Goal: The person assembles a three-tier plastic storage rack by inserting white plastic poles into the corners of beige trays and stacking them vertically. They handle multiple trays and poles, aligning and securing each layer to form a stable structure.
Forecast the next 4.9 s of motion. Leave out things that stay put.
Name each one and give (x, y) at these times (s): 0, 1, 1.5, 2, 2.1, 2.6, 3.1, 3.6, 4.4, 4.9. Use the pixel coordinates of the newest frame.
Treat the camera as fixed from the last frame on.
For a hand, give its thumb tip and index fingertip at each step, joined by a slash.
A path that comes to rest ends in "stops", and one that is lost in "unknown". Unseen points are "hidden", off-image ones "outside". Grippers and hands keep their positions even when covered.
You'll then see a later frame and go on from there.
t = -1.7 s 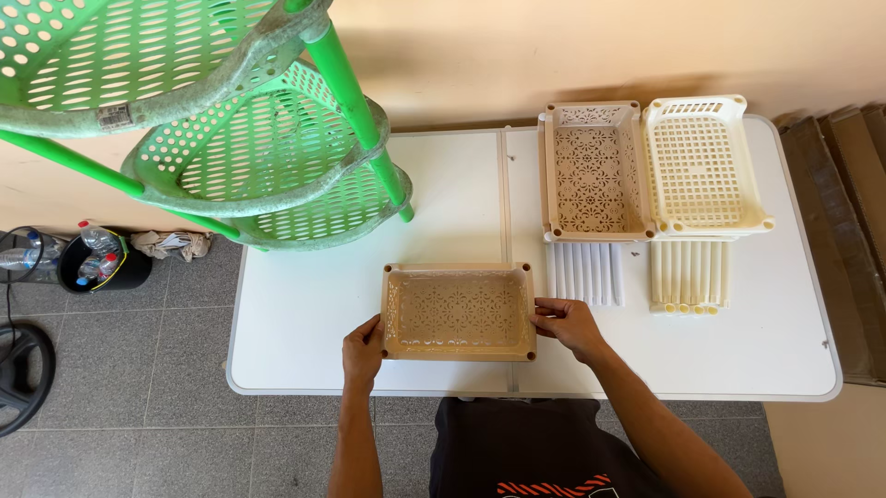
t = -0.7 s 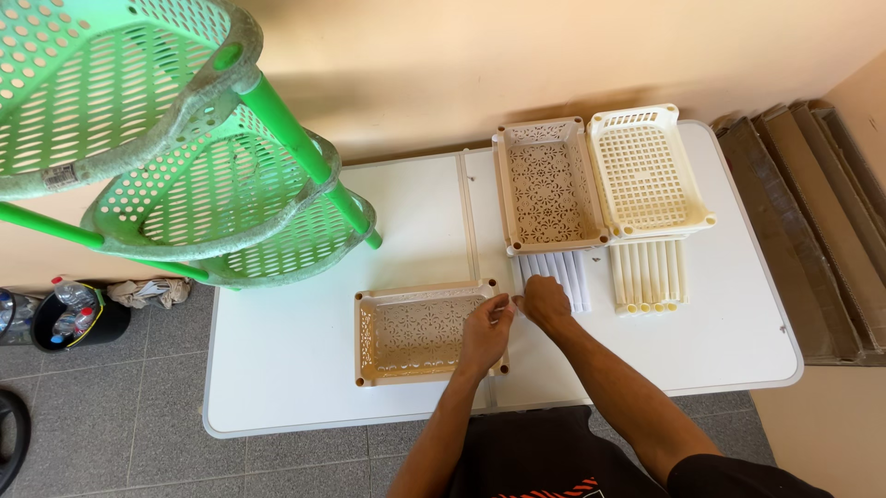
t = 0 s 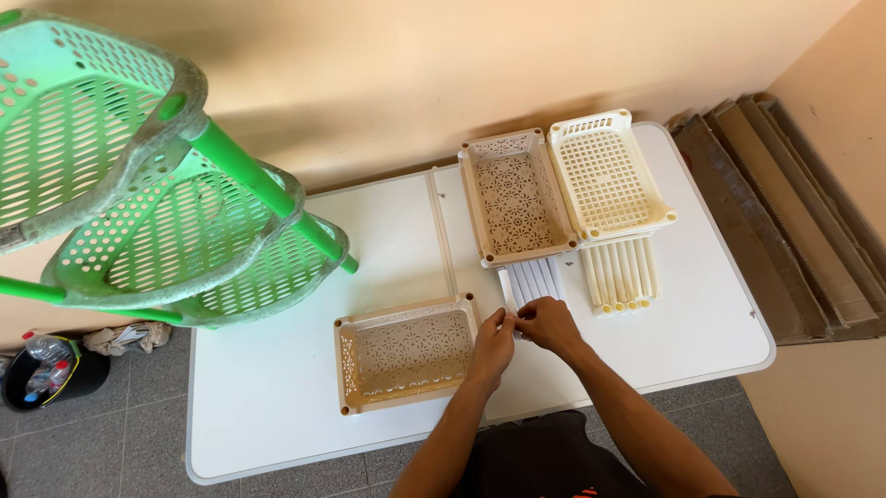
white plastic pole: (508, 297) (512, 290) (355, 299) (324, 313) (326, 313) (326, 315) (329, 319) (330, 320) (322, 321) (322, 321)
left hand: (509, 314)/(506, 309) (512, 307)/(507, 290) (355, 315)/(346, 306) (324, 324)/(316, 316) (326, 325)/(318, 317) (325, 325)/(319, 319) (326, 330)/(320, 322) (325, 331)/(322, 322) (442, 328)/(436, 320) (510, 306)/(504, 302)
right hand: (511, 318)/(521, 318) (518, 314)/(508, 291) (362, 317)/(353, 305) (330, 324)/(325, 314) (330, 325)/(326, 315) (331, 324)/(329, 314) (336, 327)/(335, 321) (344, 323)/(342, 320) (459, 334)/(464, 321) (516, 310)/(520, 308)

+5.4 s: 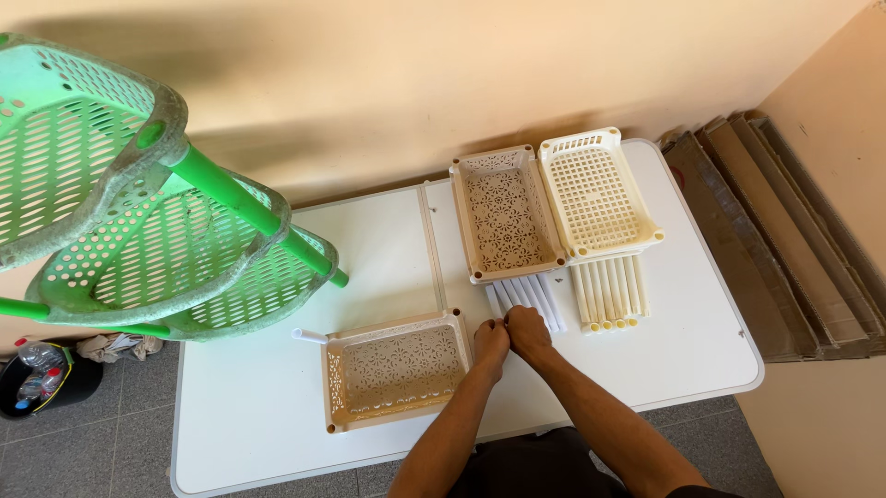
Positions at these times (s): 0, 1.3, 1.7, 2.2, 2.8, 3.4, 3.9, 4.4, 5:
white plastic pole: (496, 306) (470, 306) (334, 375) (310, 424) (315, 428) stops
left hand: (497, 320)/(507, 326) (452, 333)/(453, 316) (338, 401)/(325, 384) (322, 434)/(312, 425) (325, 438)/(315, 427) (322, 434)/(308, 426) (329, 437)/(307, 427) (422, 395)/(416, 388) (505, 319)/(497, 314)
right hand: (504, 324)/(512, 330) (462, 337)/(456, 316) (341, 396)/(334, 385) (320, 433)/(320, 425) (324, 435)/(326, 430) (322, 433)/(324, 429) (321, 435)/(314, 418) (423, 380)/(420, 364) (517, 322)/(520, 315)

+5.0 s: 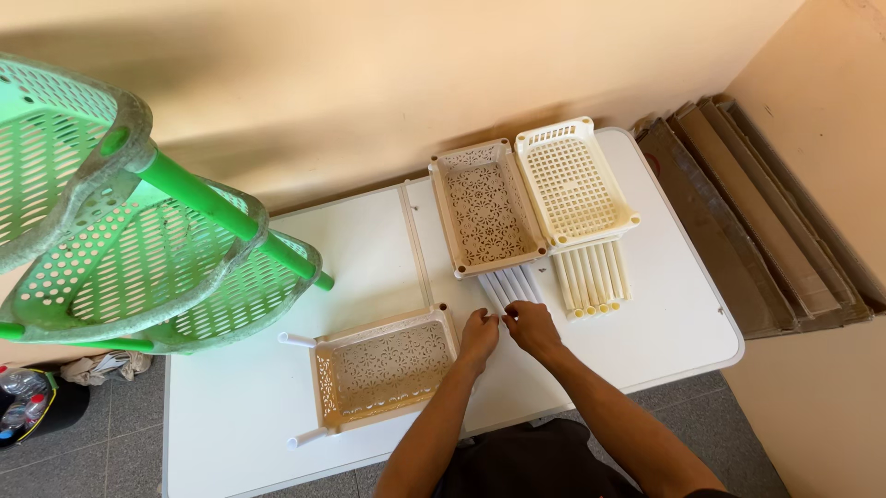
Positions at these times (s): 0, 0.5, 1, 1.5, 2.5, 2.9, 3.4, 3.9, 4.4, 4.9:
white plastic pole: (496, 296) (490, 299) (493, 276) (467, 277) (436, 294) stops
left hand: (492, 314)/(485, 310) (494, 314)/(492, 312) (497, 300)/(494, 290) (471, 296)/(468, 281) (436, 303)/(435, 292) (437, 303)/(435, 291) (437, 305)/(436, 290) (475, 322)/(466, 311) (497, 311)/(494, 309) (501, 311)/(502, 313)
right hand: (504, 316)/(507, 309) (501, 321)/(504, 321) (504, 311)/(498, 294) (471, 300)/(468, 282) (441, 304)/(442, 301) (442, 303)/(443, 302) (442, 305)/(442, 304) (493, 302)/(496, 296) (509, 316)/(514, 310) (506, 322)/(516, 310)

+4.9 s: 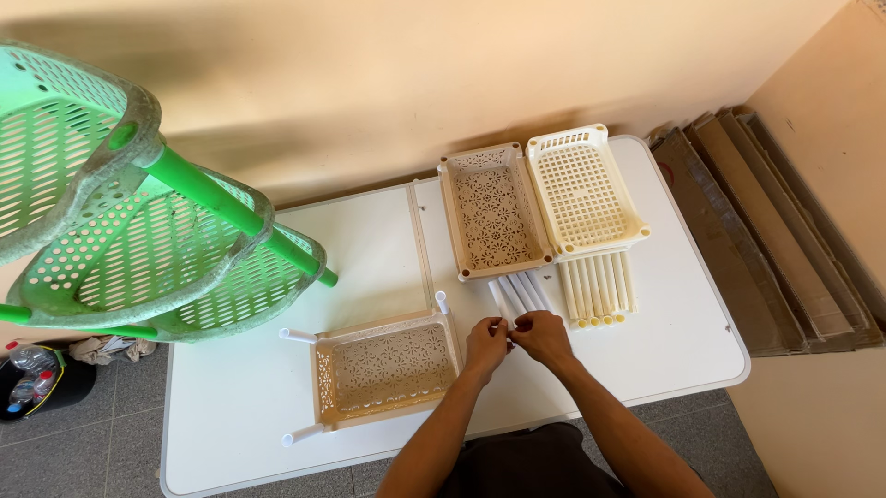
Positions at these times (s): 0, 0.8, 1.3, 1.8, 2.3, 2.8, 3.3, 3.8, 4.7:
white plastic pole: (503, 307) (480, 312) (470, 321) (461, 369) (460, 394) (461, 397) (461, 398) (458, 400) (446, 405)
left hand: (504, 321)/(505, 323) (478, 327)/(482, 321) (468, 335)/(470, 329) (463, 383)/(462, 370) (462, 399)/(458, 387) (463, 401)/(460, 389) (463, 402)/(463, 390) (460, 406)/(460, 390) (451, 225)/(438, 221)
right hand: (508, 333)/(520, 321) (490, 338)/(484, 328) (478, 346)/(475, 335) (467, 387)/(465, 375) (470, 397)/(466, 388) (473, 402)/(470, 390) (472, 403)/(469, 392) (470, 407)/(466, 395) (512, 272)/(505, 280)

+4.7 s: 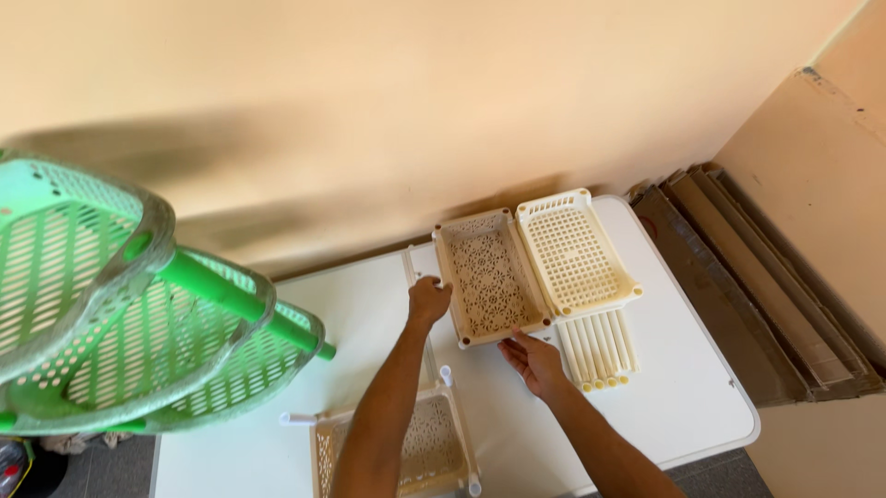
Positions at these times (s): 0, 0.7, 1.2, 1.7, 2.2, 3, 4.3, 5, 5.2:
beige perforated plastic tray: (491, 277) (489, 267) (502, 294) (504, 361) (509, 352) (467, 336) (351, 384) (454, 315) (442, 313)
left hand: (452, 282)/(438, 279) (454, 286)/(445, 280) (319, 292)/(366, 268) (350, 362)/(367, 334) (368, 391)/(366, 365) (353, 342)/(351, 329) (371, 356)/(389, 330) (361, 318)/(352, 298) (348, 326)/(338, 302)
right hand: (516, 329)/(509, 336) (522, 324)/(518, 323) (623, 328)/(610, 319) (655, 327)/(643, 340) (650, 345)/(647, 328) (612, 366)/(626, 353) outside (499, 402)/(570, 353) (521, 381)/(598, 324)

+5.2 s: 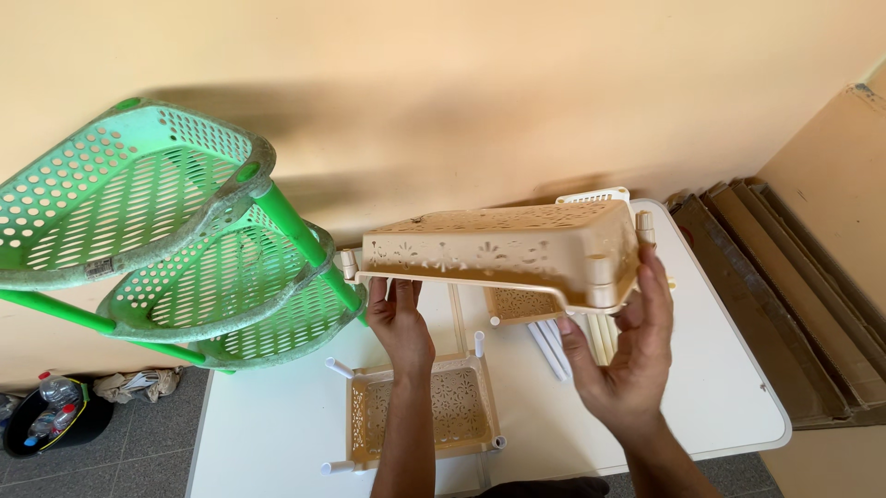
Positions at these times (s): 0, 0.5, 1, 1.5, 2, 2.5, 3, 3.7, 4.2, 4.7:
beige perforated plastic tray: (501, 256) (563, 245) (576, 270) (505, 303) (420, 379) (414, 399) (415, 398) stops
left hand: (405, 277)/(398, 255) (428, 298)/(403, 267) (452, 315)/(443, 302) (386, 326)/(373, 303) (314, 397)/(309, 372) (320, 417)/(317, 393) (324, 419)/(322, 396) (339, 482)/(329, 451) (340, 471)/(337, 458) (315, 481)/(331, 454)
right hand: (567, 322)/(647, 266) (618, 292)/(698, 252) (661, 281)/(677, 263) (620, 297)/(627, 273) (523, 373)/(520, 334) (499, 389)/(499, 355) (496, 386)/(499, 358) (510, 451)/(501, 423) (511, 450)/(508, 432) (512, 455)/(510, 425)

